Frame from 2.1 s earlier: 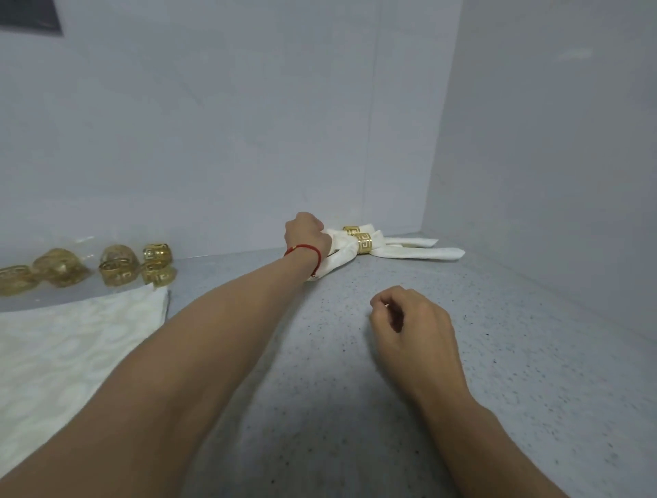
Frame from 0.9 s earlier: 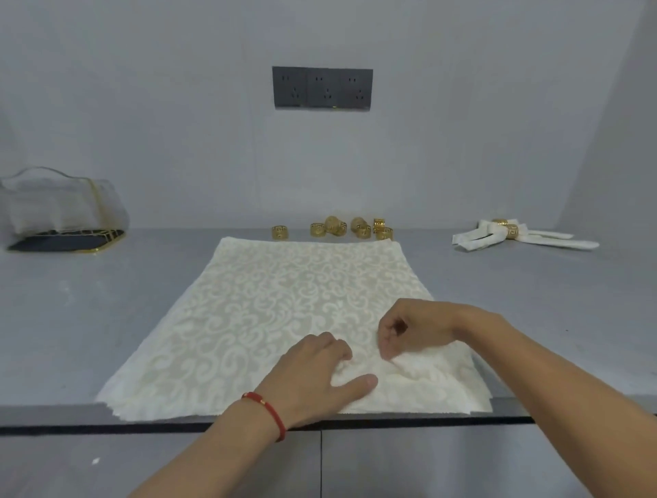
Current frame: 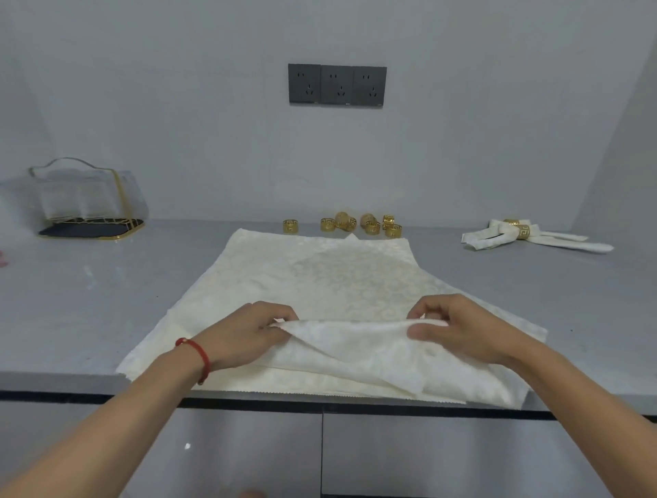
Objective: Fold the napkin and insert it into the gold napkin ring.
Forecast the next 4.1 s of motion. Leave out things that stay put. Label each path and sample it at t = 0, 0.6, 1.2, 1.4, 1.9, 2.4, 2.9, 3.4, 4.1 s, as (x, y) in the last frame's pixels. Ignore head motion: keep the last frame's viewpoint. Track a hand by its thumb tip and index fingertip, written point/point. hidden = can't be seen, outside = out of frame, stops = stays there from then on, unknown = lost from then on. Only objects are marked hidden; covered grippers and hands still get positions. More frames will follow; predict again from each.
white patterned cloth napkin: (349, 323) (338, 301) (339, 304) (340, 307) stops
left hand: (287, 327)/(294, 339) (309, 262)/(300, 274) (331, 247)/(327, 244) (341, 259)/(346, 254) (342, 257)/(341, 258) (343, 255)/(345, 253) (343, 252)/(346, 248) (342, 244)/(341, 244) (336, 247)/(346, 249)
right hand: (408, 328)/(414, 331) (373, 244)/(398, 264) (353, 266)/(352, 267) (351, 262)/(346, 262) (356, 254)/(358, 260) (349, 242)/(351, 244) (359, 248)/(350, 250) (363, 245)/(353, 244) (359, 251)/(358, 257)

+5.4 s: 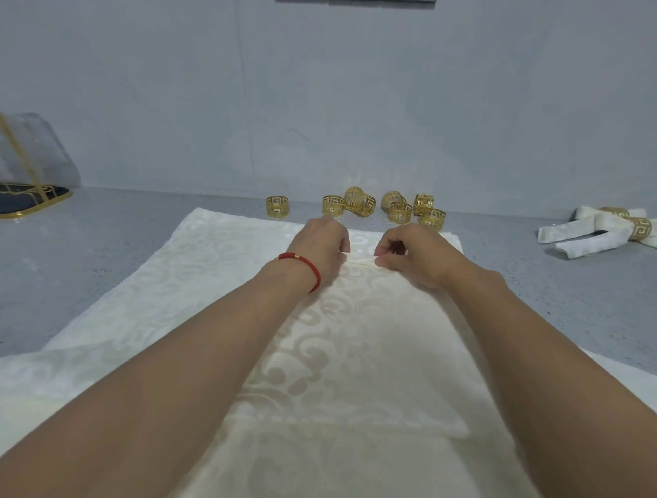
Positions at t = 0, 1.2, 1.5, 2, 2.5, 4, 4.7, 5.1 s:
white patterned cloth napkin: (354, 354) (360, 353) (359, 353) (361, 347) (360, 351) (361, 348) (362, 344) (366, 333)
left hand: (340, 250)/(346, 251) (318, 261)/(339, 259) (323, 261)/(339, 263) (315, 266)/(325, 267) (313, 276)/(319, 276) (308, 299)/(319, 292) (306, 304)/(316, 306) (305, 290)/(313, 291)
right hand: (378, 261)/(380, 260) (398, 268)/(387, 266) (405, 269)/(390, 264) (403, 277)/(403, 278) (409, 281)/(399, 273) (415, 304)/(409, 297) (426, 302)/(411, 301) (435, 302)/(418, 302)

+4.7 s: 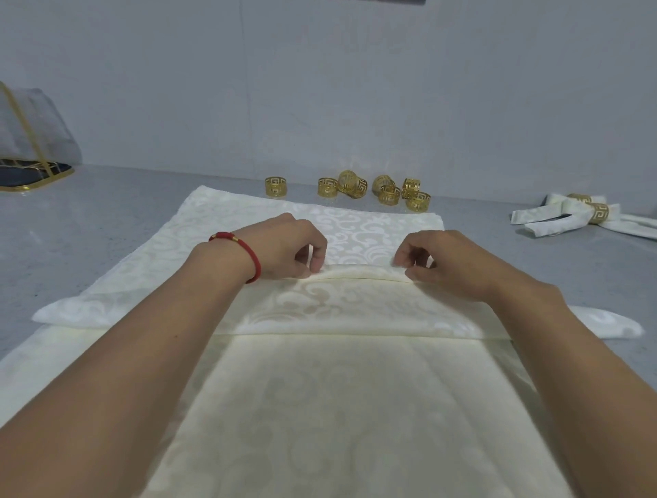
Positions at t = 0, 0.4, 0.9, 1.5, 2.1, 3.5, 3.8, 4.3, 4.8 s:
white patterned cloth napkin: (354, 302) (357, 293) (355, 294) (360, 302) (357, 307) (324, 313) (326, 314) (327, 314) (333, 324)
left hand: (306, 267)/(315, 269) (305, 256)/(313, 256) (305, 274)/(313, 264) (284, 283)/(313, 285) (286, 282)/(308, 283) (301, 295)/(293, 321) (309, 307)/(292, 317) (311, 313)/(296, 302) (301, 317)/(308, 305)
right hand: (409, 268)/(397, 266) (417, 267)/(402, 267) (408, 284)/(397, 272) (419, 292)/(412, 290) (429, 298)/(415, 297) (336, 290)/(359, 258) (330, 300)/(358, 258) (326, 306)/(351, 258) (327, 303)/(350, 256)

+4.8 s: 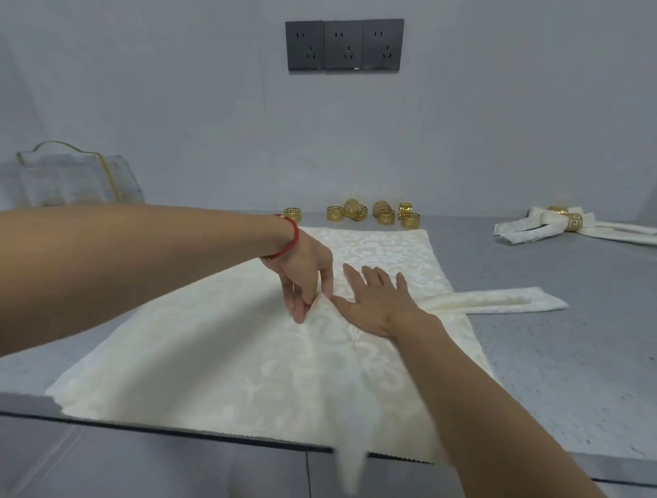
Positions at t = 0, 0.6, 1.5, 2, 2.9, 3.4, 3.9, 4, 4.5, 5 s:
white patterned cloth napkin: (334, 311) (368, 309) (373, 314) (359, 312) (356, 304) (359, 295) (365, 297) (365, 294) (365, 283) (317, 255)
left hand: (309, 304)/(314, 297) (346, 298)/(322, 305) (345, 304)/(324, 299) (341, 304)/(327, 305) (356, 293)/(346, 289) (358, 294)/(353, 286) (357, 293)/(354, 282) (358, 294)/(353, 285) (357, 295)/(355, 273) (301, 252)/(300, 249)
right hand: (328, 294)/(347, 263) (381, 295)/(383, 301) (408, 300)/(385, 307) (371, 307)/(379, 305) (359, 294)/(364, 276) (370, 290)/(364, 287) (374, 300)/(368, 286) (375, 291)/(370, 286) (374, 282)/(369, 275) (419, 223)/(416, 218)

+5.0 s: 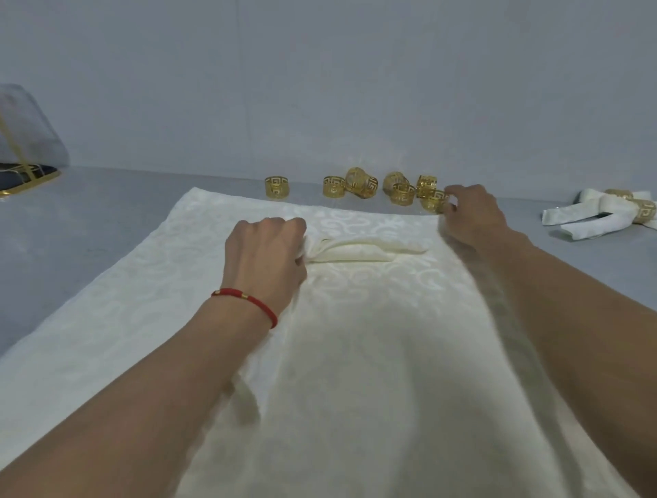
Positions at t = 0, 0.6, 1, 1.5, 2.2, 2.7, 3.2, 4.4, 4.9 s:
white patterned cloth napkin: (313, 254) (313, 243) (328, 227) (339, 230) (369, 261) (392, 242) (396, 245) (413, 277) (399, 284)
gold napkin ring: (435, 201) (466, 197) (488, 246) (449, 247) (412, 266) (422, 243) (425, 249) (438, 278) (413, 276)
left hand: (289, 248)/(287, 245) (279, 253)/(282, 244) (287, 240)/(289, 234) (298, 242)/(298, 239) (328, 257)/(335, 259) (340, 247)/(345, 254) (343, 249)/(347, 255) (364, 282)/(374, 282) (430, 293)/(427, 257)
right hand: (449, 206)/(442, 198) (463, 203)/(473, 221) (486, 241)/(506, 233) (446, 252)/(445, 225) (403, 287)/(422, 254) (418, 261)/(449, 226) (442, 248)/(425, 247) (427, 280)/(419, 278) (426, 277)/(419, 270)

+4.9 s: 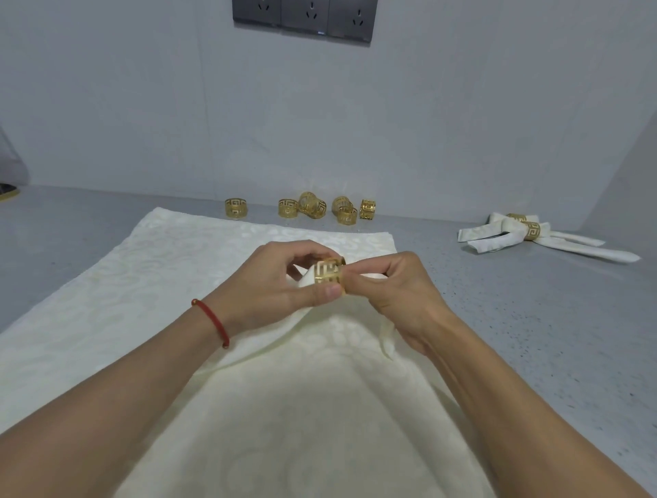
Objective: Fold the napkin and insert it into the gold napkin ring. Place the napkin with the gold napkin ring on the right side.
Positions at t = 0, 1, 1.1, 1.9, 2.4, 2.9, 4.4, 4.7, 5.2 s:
white patterned cloth napkin: (323, 283) (320, 272) (319, 276) (341, 264) (441, 271) (511, 276) (548, 249) (545, 242) (575, 235)
gold napkin ring: (330, 275) (329, 268) (328, 272) (352, 258) (454, 268) (520, 274) (554, 249) (550, 241) (581, 235)
left hand: (342, 288)/(343, 262) (316, 280)/(318, 248) (317, 282)/(323, 259) (333, 254)/(335, 247) (421, 275)/(408, 258) (490, 280)/(479, 252) (532, 234)/(521, 233) (532, 230)/(514, 224) (505, 243)/(517, 237)
right hand: (344, 278)/(341, 273) (346, 256)/(353, 265) (343, 254)/(350, 268) (369, 249)/(363, 255) (456, 248)/(448, 268) (525, 255)/(513, 273) (602, 283)/(606, 272) (588, 281)/(587, 272) (582, 281)/(582, 281)

